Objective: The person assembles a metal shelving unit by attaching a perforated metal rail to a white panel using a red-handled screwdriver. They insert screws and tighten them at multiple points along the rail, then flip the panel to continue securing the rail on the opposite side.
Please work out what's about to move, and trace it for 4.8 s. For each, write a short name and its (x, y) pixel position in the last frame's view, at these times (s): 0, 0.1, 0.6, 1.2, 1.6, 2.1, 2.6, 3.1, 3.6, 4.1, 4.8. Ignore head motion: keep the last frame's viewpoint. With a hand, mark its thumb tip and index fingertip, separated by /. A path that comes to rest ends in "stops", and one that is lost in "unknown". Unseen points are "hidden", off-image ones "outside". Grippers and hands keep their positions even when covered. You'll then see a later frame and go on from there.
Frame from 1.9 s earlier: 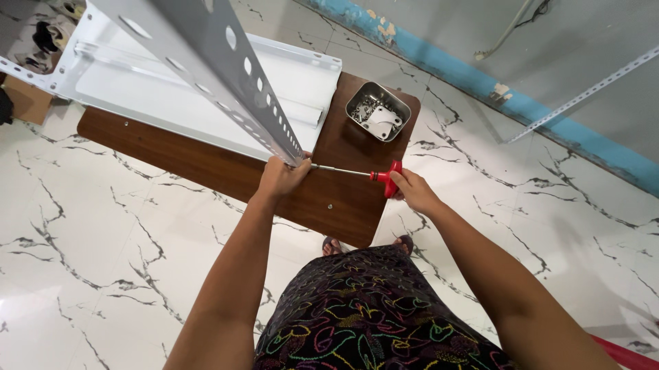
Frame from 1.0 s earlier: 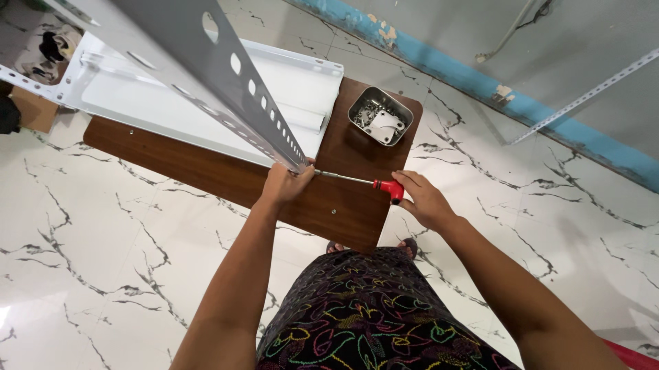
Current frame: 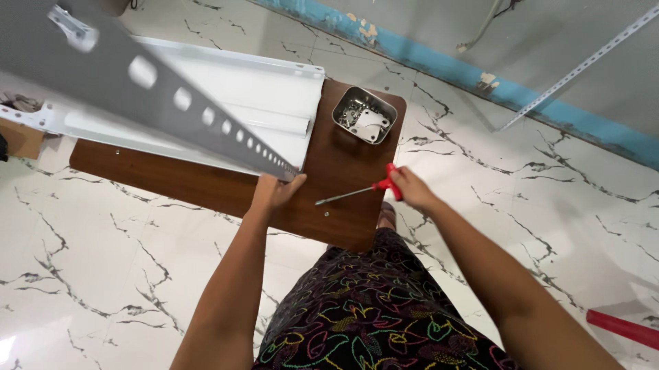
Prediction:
red T-handle screwdriver: (377, 186) (373, 185) (369, 167) stops
small metal bolt: hidden hidden hidden (359, 126) (364, 146) (334, 156) (307, 164) (316, 163) (316, 161) (314, 161) (310, 159)
small metal nut: hidden hidden hidden hidden hidden hidden hidden hidden hidden (357, 114) (341, 179)
left hand: (303, 178)/(296, 176) (305, 178)/(297, 175) (314, 196)/(286, 192) (365, 150)/(357, 141) (366, 153)/(359, 145) (284, 216)/(281, 211) (306, 165)/(306, 163) (314, 165)/(312, 163) (313, 163)/(311, 162) (311, 163)/(311, 162) (308, 161)/(308, 157)
right hand: (392, 170)/(391, 177) (385, 175)/(387, 176) (375, 129)/(373, 129) (365, 128)/(365, 125) (365, 148)/(368, 144) (376, 107)/(373, 106) (375, 116)/(373, 120) (374, 116)/(370, 119) (370, 115)/(368, 118) (361, 115)/(359, 113) (344, 177)/(340, 174)

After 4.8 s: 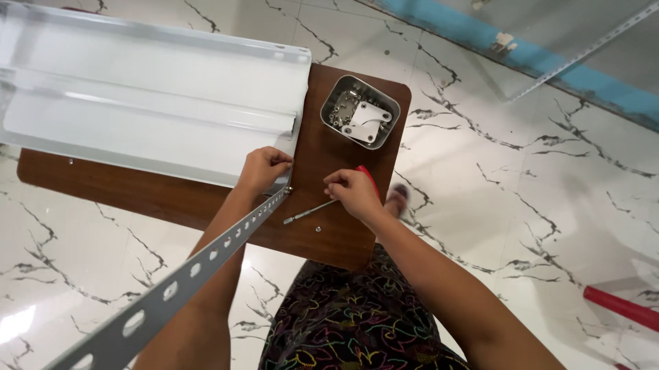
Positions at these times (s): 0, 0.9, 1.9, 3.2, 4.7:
small metal nut: (326, 187) hidden (295, 164) hidden hidden
left hand: (289, 165)/(289, 160) (287, 163)/(285, 159) (288, 166)/(284, 163) (290, 177)/(289, 168) (295, 178)/(291, 165)
right hand: (329, 185)/(325, 181) (283, 214)/(292, 177) (300, 176)/(297, 163) (307, 176)/(302, 175) (312, 178)/(304, 174)

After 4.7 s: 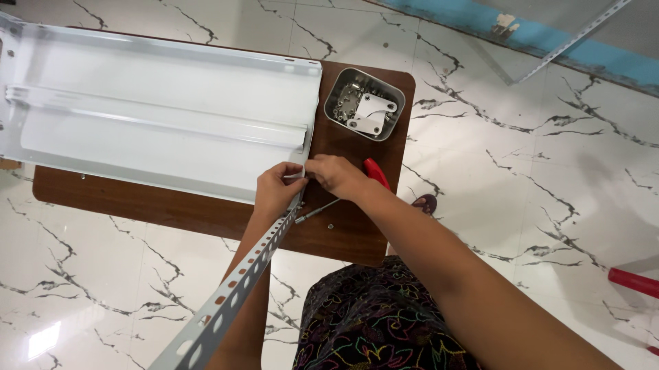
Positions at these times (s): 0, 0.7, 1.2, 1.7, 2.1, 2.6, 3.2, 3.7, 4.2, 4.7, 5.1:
left hand: (305, 180)/(300, 168) (307, 186)/(304, 176) (304, 182)/(305, 180) (304, 185)/(304, 182) (298, 160)/(303, 161) (295, 170)/(297, 170) (301, 174)/(302, 172) (302, 174)/(304, 173) (300, 172)/(298, 173) (304, 183)/(302, 178) (302, 181)/(299, 163)
right hand: (322, 180)/(314, 176) (315, 173)/(310, 169) (310, 180)/(313, 170) (320, 182)/(324, 174) (308, 167)/(314, 161) (307, 173)/(309, 172) (306, 170)/(309, 171) (304, 172)/(313, 174) (302, 174)/(314, 175) (305, 173)/(316, 174) (330, 158)/(322, 162)

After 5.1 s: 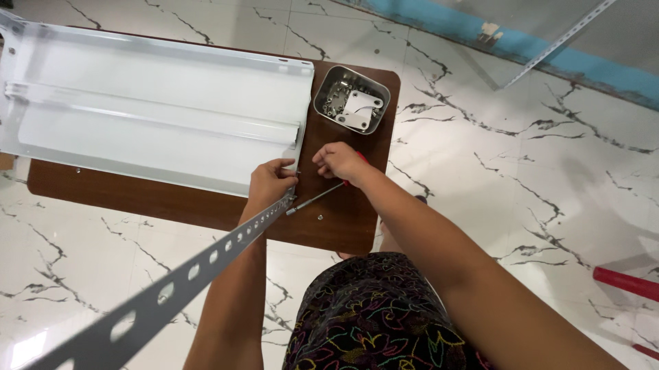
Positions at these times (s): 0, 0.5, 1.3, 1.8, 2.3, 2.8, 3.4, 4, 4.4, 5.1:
small metal nut: hidden (336, 174) (316, 168) (297, 172) stops
right hand: (323, 158)/(316, 161) (338, 172)/(337, 168) (318, 169)/(318, 163) (299, 169)/(300, 167) (299, 172)/(300, 169) (298, 172)/(302, 171) (301, 174)/(302, 171) (303, 169)/(309, 168) (303, 172)/(316, 165) (304, 174)/(318, 164)

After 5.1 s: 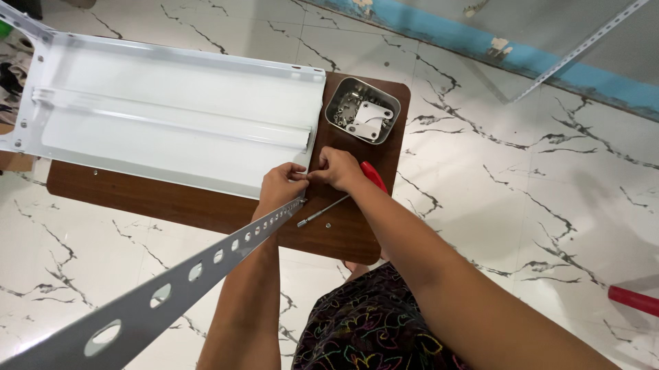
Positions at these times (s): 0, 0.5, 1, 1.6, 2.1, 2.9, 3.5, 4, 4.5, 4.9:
red T-handle screwdriver: (371, 174) (348, 194) (402, 189) (382, 188) (382, 187) stops
right hand: (313, 177)/(327, 167) (376, 191)/(348, 188) (424, 201)/(418, 190) (400, 199)/(397, 186) (401, 198)/(396, 185) (405, 195)/(404, 179) (404, 190)/(403, 180) (405, 193)/(402, 182) stops

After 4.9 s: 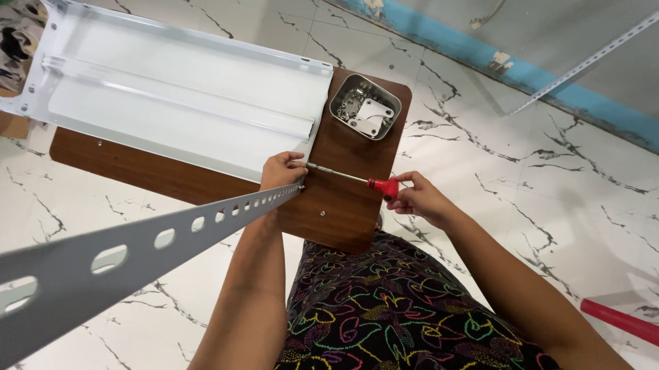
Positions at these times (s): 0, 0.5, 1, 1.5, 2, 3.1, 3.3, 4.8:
left hand: (305, 168)/(304, 156) (304, 168)/(303, 156) (304, 169)/(302, 155) (307, 168)/(307, 162) (305, 173)/(310, 169) (304, 171)/(309, 165) stops
right hand: (400, 192)/(396, 182) (395, 187)/(399, 176) (389, 198)/(392, 182) (395, 177)/(395, 171) (390, 194)/(391, 177) (390, 201)/(390, 176) (393, 186)/(393, 179) (390, 180)/(389, 183)

